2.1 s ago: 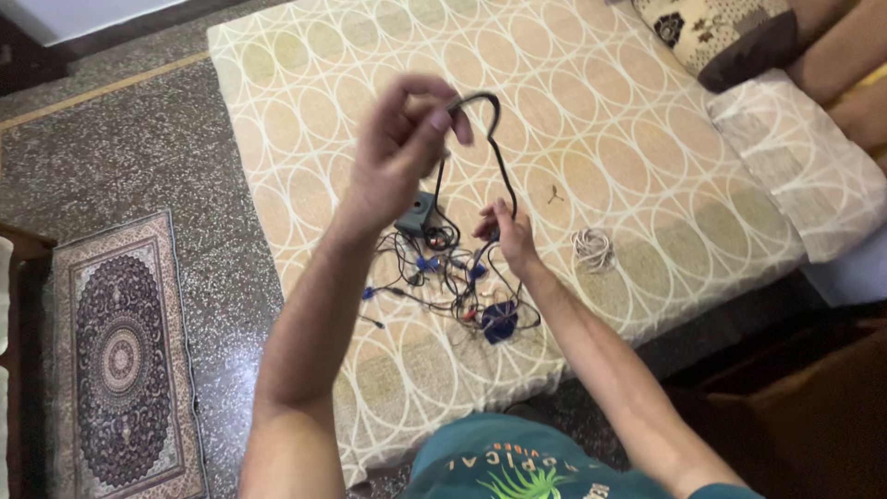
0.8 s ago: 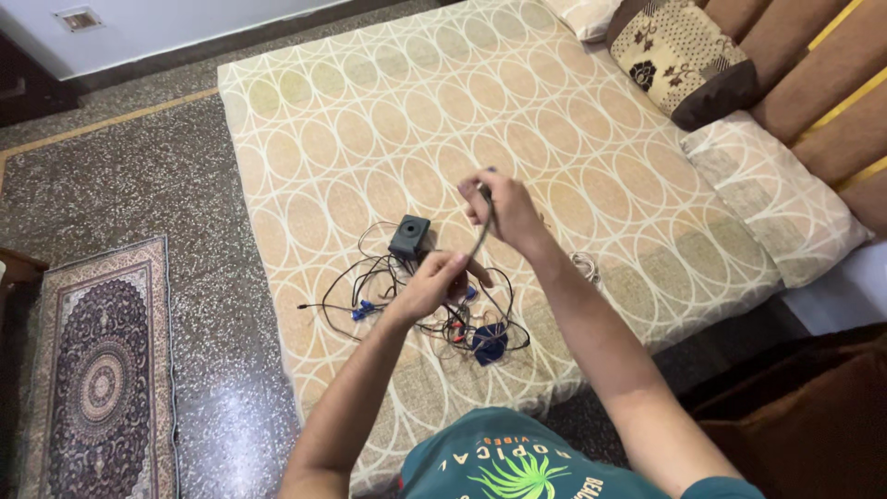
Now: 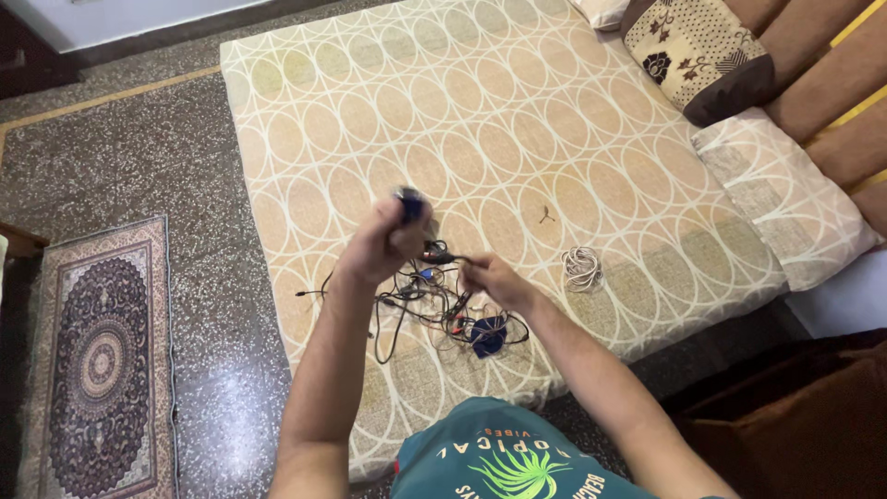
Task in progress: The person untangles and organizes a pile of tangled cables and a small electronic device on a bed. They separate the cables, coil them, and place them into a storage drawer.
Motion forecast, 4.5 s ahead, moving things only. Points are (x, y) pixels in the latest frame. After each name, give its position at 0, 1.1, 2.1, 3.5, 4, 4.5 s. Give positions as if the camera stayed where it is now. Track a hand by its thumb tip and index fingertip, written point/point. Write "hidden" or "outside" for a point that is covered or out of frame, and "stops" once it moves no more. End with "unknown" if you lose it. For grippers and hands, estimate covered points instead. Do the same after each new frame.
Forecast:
thick black VGA cable with blue plugs: (432, 249) (380, 246) (375, 247) (386, 280) (441, 366) outside
left hand: (391, 201)/(424, 216) (337, 197)/(359, 202) (349, 253)/(380, 228) (346, 286)/(421, 253) (467, 355)/(476, 370) outside
right hand: (461, 272)/(463, 285) (421, 293)/(431, 308) (428, 292)/(435, 304) (461, 303)/(463, 306) (475, 292)/(484, 282) outside

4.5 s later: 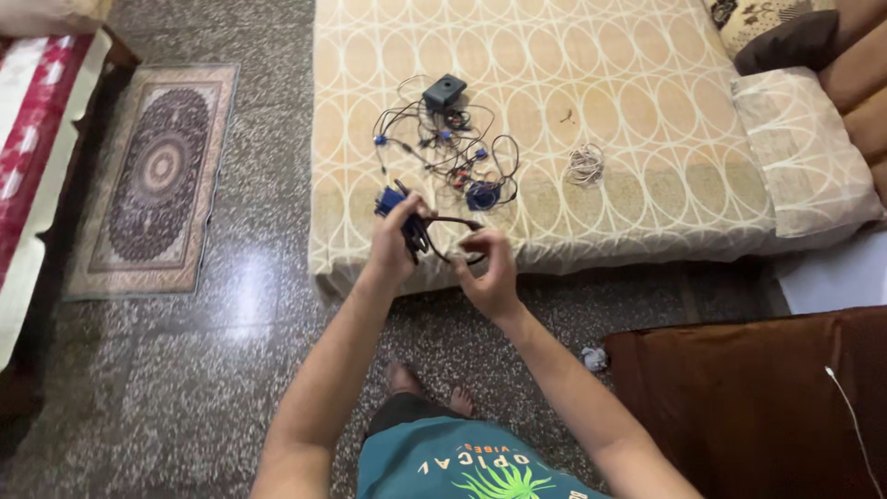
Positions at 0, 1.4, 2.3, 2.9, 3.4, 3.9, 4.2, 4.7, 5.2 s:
thick black VGA cable with blue plugs: (419, 233) outside outside (441, 387) (480, 301) (535, 231) (572, 176) (618, 137) (609, 133)
thin RCA cable with red and white plugs: (463, 180) (463, 180) (463, 180) (463, 180) (463, 180) (463, 180) (463, 180) (463, 180) (496, 161)
left hand: (414, 195)/(417, 199) outside outside (441, 393)/(456, 391) (467, 307)/(467, 297) (529, 223)/(525, 226) (509, 140)/(520, 156) (510, 148)/(509, 144) (519, 167)/(516, 168)
right hand: (450, 254)/(471, 235) outside outside (474, 406)/(486, 363) (491, 303)/(515, 287) (541, 237)/(537, 229) (581, 179)/(581, 179) (625, 141)/(625, 147) (602, 144)/(634, 164)

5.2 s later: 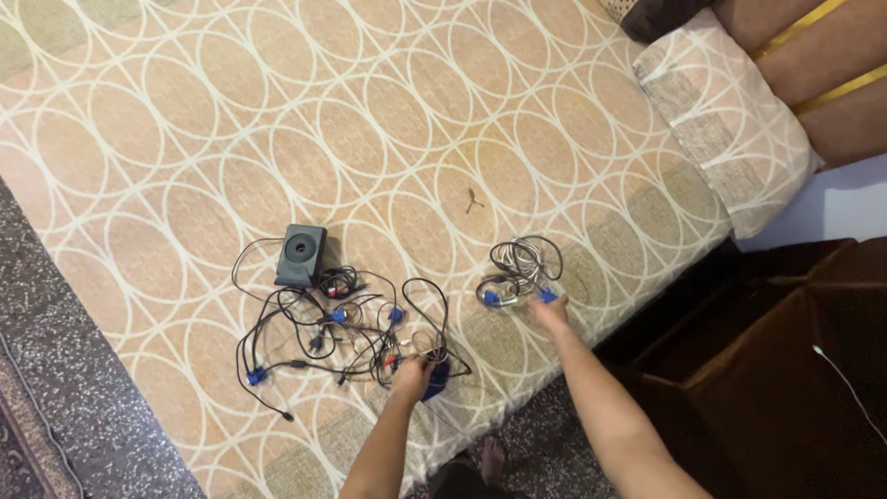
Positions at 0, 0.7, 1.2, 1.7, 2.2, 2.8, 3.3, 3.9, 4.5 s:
thick black VGA cable with blue plugs: (523, 270) (499, 281) stops
black VGA cable with blue plugs: (424, 327) (425, 328) (421, 355) (433, 374) (348, 315) (323, 442) (346, 348) (325, 422) (340, 313)
thin RCA cable with red and white plugs: (402, 353) (430, 357) (446, 401) (395, 441) (318, 439) outside (309, 480) outside outside
left hand: (438, 363)/(433, 359) (431, 361)/(439, 346) (428, 403)/(429, 380) (360, 452)/(359, 444) (274, 458)/(285, 451) (356, 483)/(300, 406) (326, 463)/(326, 450) outside outside
right hand: (522, 290)/(568, 286) (465, 392)/(455, 340) (453, 407)/(438, 382) (386, 387)/(388, 382) (295, 406)/(279, 388) outside (284, 379)/(286, 340) (361, 373)/(321, 347) (401, 394)/(416, 383)

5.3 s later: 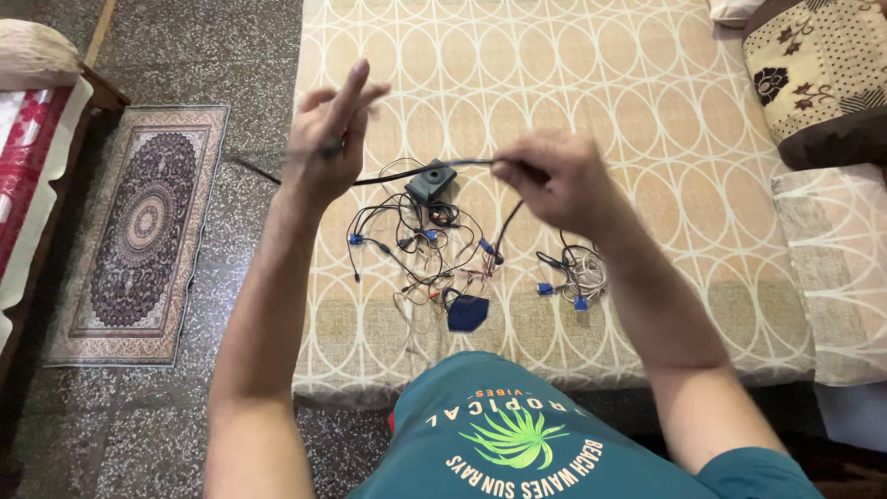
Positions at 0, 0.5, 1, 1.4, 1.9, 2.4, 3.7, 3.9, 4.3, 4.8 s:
black VGA cable with blue plugs: (402, 172) (440, 272) (327, 240) (426, 299) (342, 227) (384, 230) (427, 259) (417, 264) (398, 325) (442, 328)
left hand: (363, 107)/(362, 72) (495, 425)/(533, 429) (272, 190)/(283, 174) (415, 351)/(464, 367) (376, 203)/(367, 162) (373, 207)/(361, 150) (409, 214)/(450, 241) (445, 238)/(442, 258) (432, 326)/(435, 326) (440, 308)/(449, 317)
right hand: (492, 167)/(499, 166) (428, 178)/(435, 162) (480, 220)/(487, 220) (491, 90)/(506, 105) (469, 230)/(474, 222) (421, 236)/(427, 231) (437, 239)/(445, 237) (442, 238)/(457, 230) (470, 288)/(473, 258) (443, 288)/(426, 288)

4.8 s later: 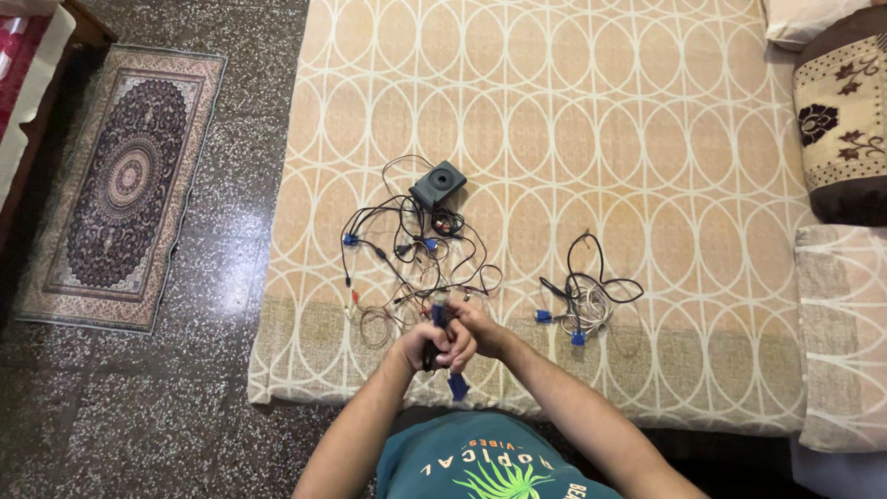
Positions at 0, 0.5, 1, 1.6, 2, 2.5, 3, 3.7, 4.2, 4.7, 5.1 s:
black VGA cable with blue plugs: (439, 347) (434, 334) (459, 316) (549, 343) (612, 346) (578, 336) stops
thin RCA cable with red and white plugs: (377, 322) (377, 322) (377, 322) (377, 322) (377, 322) (377, 322) (377, 322) (422, 282) (415, 275) (429, 326) (475, 277)
left hand: (441, 343)/(449, 353) (447, 315)/(451, 331) (455, 304)/(467, 308) (550, 341)/(548, 338) (533, 348)/(532, 348) (439, 356)/(441, 357) (434, 320)/(430, 301) (428, 265)/(435, 259) (388, 232)/(409, 236) (483, 362)/(473, 373) (470, 255)/(487, 262)
right hand: (446, 310)/(429, 306) (449, 301)/(443, 307) (461, 336)/(481, 288) (550, 364)/(576, 329) (610, 355)/(632, 325) (594, 329)/(620, 326) (569, 374)/(605, 364) (448, 315)/(466, 284) (437, 314)/(429, 330) (473, 340)/(476, 341) (493, 294)/(486, 301)

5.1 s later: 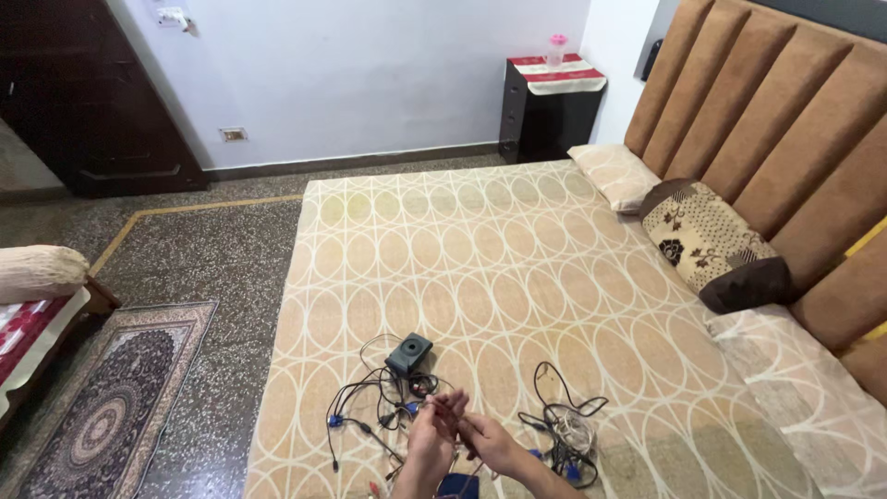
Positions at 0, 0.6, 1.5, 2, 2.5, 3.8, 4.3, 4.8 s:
thin RCA cable with red and white plugs: (443, 423) (444, 401) (412, 404) (438, 399) (466, 432) (441, 398) (444, 399) (470, 445)
left hand: (432, 395)/(448, 396) (447, 381)/(461, 382) (393, 362)/(404, 360) (437, 392)/(453, 395) (474, 443)/(476, 462) (440, 405)/(450, 412) (438, 386)/(452, 377) (463, 429)/(478, 431)
right hand: (459, 425)/(456, 436) (465, 401)/(462, 395) (453, 433)/(458, 448) (460, 409)/(469, 419) (469, 407)/(486, 406) (456, 404)/(463, 392) (458, 410)/(450, 382) (465, 446)/(466, 429)

